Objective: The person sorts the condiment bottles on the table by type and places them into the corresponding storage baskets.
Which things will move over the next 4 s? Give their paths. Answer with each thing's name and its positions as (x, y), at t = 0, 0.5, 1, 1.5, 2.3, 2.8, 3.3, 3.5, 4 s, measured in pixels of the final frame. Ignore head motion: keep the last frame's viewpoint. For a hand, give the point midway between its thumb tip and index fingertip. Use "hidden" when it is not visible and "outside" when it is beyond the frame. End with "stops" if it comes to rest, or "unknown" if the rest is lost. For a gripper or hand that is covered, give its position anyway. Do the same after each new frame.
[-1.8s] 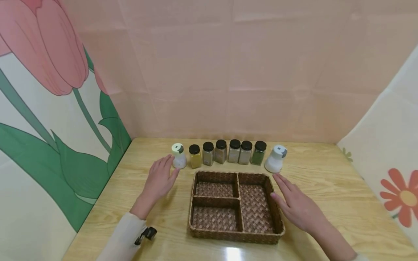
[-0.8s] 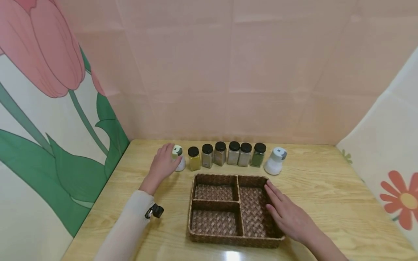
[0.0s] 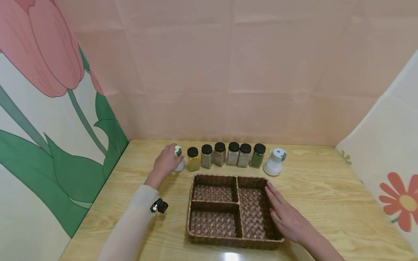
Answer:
white shaker with pale green lid: (179, 158) (179, 158) (179, 158) (179, 157) (179, 157) (183, 156) (190, 157) (195, 158) (211, 162)
left hand: (190, 150) (191, 150) (190, 151) (190, 151) (191, 149) (195, 148) (203, 149) (208, 150) (226, 153)

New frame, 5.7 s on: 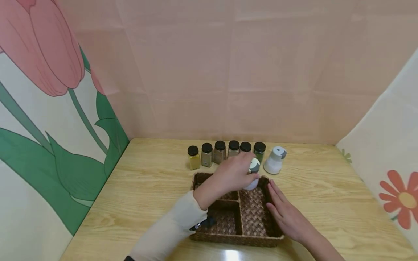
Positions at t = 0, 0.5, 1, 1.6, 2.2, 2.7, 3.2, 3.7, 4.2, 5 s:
white shaker with pale green lid: (252, 175) (255, 179) (256, 185) (256, 188) stops
left hand: (269, 167) (272, 174) (272, 180) (272, 185) (274, 186) (274, 186) (275, 186) (272, 183) (259, 172) (219, 151)

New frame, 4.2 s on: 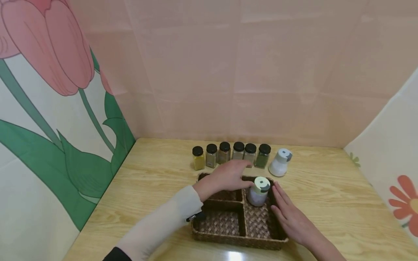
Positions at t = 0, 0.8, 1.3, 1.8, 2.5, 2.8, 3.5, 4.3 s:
left hand: (263, 174) (224, 151) (210, 148) (208, 151) (210, 153) (211, 154) (210, 156) (212, 152)

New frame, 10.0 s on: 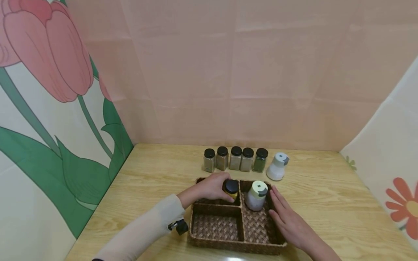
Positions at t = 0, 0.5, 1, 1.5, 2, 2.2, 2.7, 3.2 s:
left hand: (244, 193) (245, 194) (244, 194) (244, 194) (244, 193) (242, 188) (220, 159) (212, 155)

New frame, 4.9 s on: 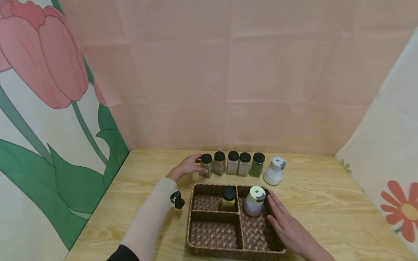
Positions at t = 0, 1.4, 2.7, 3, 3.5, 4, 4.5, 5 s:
black-lidded jar of gray-beige spice: hidden (204, 162) (206, 162) (208, 163) (210, 168) (210, 174) (210, 179) (211, 183)

